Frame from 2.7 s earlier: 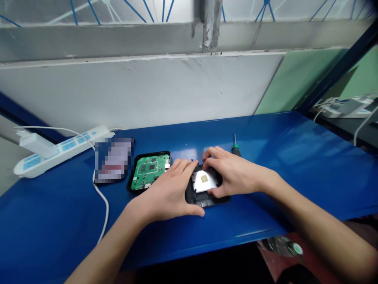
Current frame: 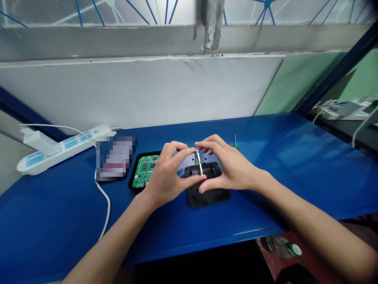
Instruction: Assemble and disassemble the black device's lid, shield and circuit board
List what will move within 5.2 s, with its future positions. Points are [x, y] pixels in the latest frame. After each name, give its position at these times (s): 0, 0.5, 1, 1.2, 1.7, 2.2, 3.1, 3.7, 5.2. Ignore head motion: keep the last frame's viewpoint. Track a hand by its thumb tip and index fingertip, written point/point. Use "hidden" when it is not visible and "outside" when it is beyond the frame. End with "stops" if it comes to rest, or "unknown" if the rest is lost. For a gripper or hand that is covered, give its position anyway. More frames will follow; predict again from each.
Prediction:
silver metal shield plate: [198, 163] [199, 165] [197, 159] [197, 158] [197, 159] [199, 164] [199, 163] [196, 160] [204, 175]
left hand: [200, 172]/[198, 153] [202, 174]/[200, 153] [195, 169]/[191, 151] [192, 166]/[189, 150] [193, 167]/[189, 150] [194, 172]/[192, 155] [203, 173]/[198, 151] [201, 171]/[193, 150] [201, 187]/[198, 171]
right hand: [200, 194]/[196, 147] [197, 182]/[195, 156] [201, 170]/[198, 149] [203, 169]/[200, 147] [202, 170]/[199, 148] [198, 183]/[197, 154] [197, 180]/[193, 153] [200, 175]/[199, 150] [208, 148]/[208, 144]

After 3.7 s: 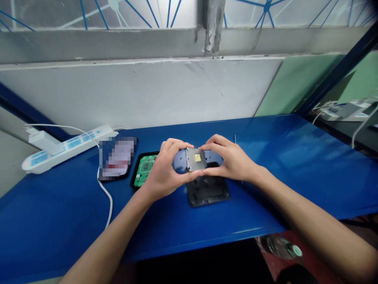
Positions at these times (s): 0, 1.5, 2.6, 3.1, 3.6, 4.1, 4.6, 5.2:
silver metal shield plate: [196, 159] [204, 175] [206, 179] stops
purple and red screwdriver: hidden [229, 164] [227, 162] [227, 159] [225, 142] [218, 141] [218, 142] [223, 142]
left hand: [202, 171]/[194, 150] [201, 187]/[198, 171] [206, 189]/[201, 174] [203, 179]/[201, 175] [202, 183]/[201, 178] [203, 184]/[202, 178] [202, 183]/[208, 173] [204, 185]/[205, 178]
right hand: [200, 174]/[199, 150] [208, 148]/[209, 145] [214, 148]/[219, 144] [216, 152]/[221, 146] [225, 129]/[223, 122] [221, 132]/[223, 125] [221, 132]/[224, 124] [229, 127]/[228, 121]

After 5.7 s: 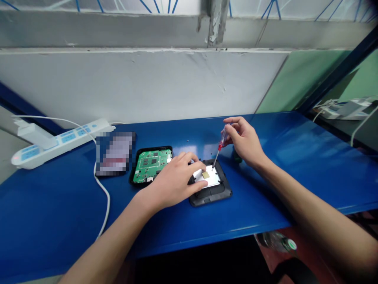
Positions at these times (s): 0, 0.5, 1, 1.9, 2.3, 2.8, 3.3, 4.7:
left hand: [206, 182]/[206, 174] [205, 182]/[205, 173] [208, 183]/[208, 171] [212, 190]/[211, 173] [212, 190]/[212, 172] [212, 190]/[212, 173] [212, 189]/[214, 170] [211, 187]/[213, 169]

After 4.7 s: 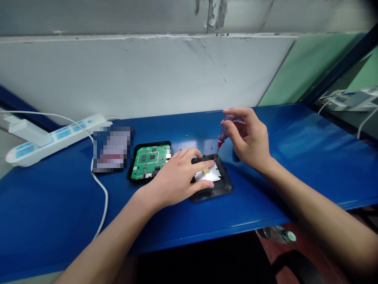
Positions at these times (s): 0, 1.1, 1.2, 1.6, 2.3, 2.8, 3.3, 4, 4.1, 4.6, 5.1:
left hand: [212, 183]/[214, 164] [211, 200]/[207, 163] [212, 207]/[208, 163] [207, 204]/[208, 164] stops
right hand: [226, 125]/[224, 115] [220, 135]/[219, 117] [219, 138]/[218, 117] [227, 133]/[216, 113] [226, 134]/[216, 111] [215, 139]/[213, 120] [214, 140]/[214, 123] [215, 139]/[215, 122] [213, 140]/[214, 127] [214, 140]/[214, 121] [228, 133]/[216, 112]

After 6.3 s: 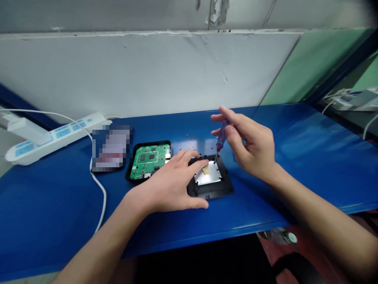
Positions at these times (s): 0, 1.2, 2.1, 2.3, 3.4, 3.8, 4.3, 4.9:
purple and red screwdriver: [221, 140] [220, 142] [221, 143] [220, 142] [212, 137] [226, 132] [225, 144] [222, 147]
left hand: [209, 205]/[209, 164] [208, 206]/[208, 164] [207, 205]/[208, 164] [207, 206]/[208, 164] [208, 206]/[208, 165] [203, 199]/[207, 164] [212, 199]/[213, 170] [214, 199]/[215, 176]
right hand: [229, 131]/[217, 110] [220, 134]/[214, 124] [217, 133]/[215, 123] [219, 134]/[213, 119] [215, 132]/[219, 122] [233, 119]/[236, 108] [224, 126]/[222, 117] [221, 131]/[218, 121]

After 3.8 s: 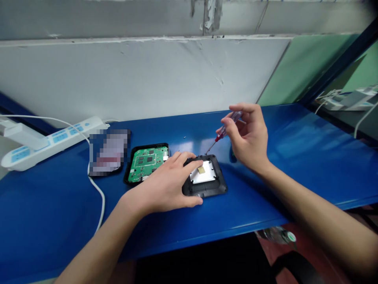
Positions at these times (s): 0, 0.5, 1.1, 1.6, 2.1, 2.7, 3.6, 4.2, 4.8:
purple and red screwdriver: [221, 134] [220, 145] [218, 149] stops
left hand: [200, 201]/[205, 165] [210, 200]/[210, 171] [211, 200]/[212, 177] [210, 196]/[211, 176] [208, 193]/[213, 177] [208, 189]/[213, 178] stops
right hand: [227, 121]/[230, 110] [219, 128]/[218, 119] [217, 133]/[214, 123] [216, 133]/[213, 124] [216, 134]/[212, 125] [217, 133]/[214, 123] [216, 135]/[213, 126] stops

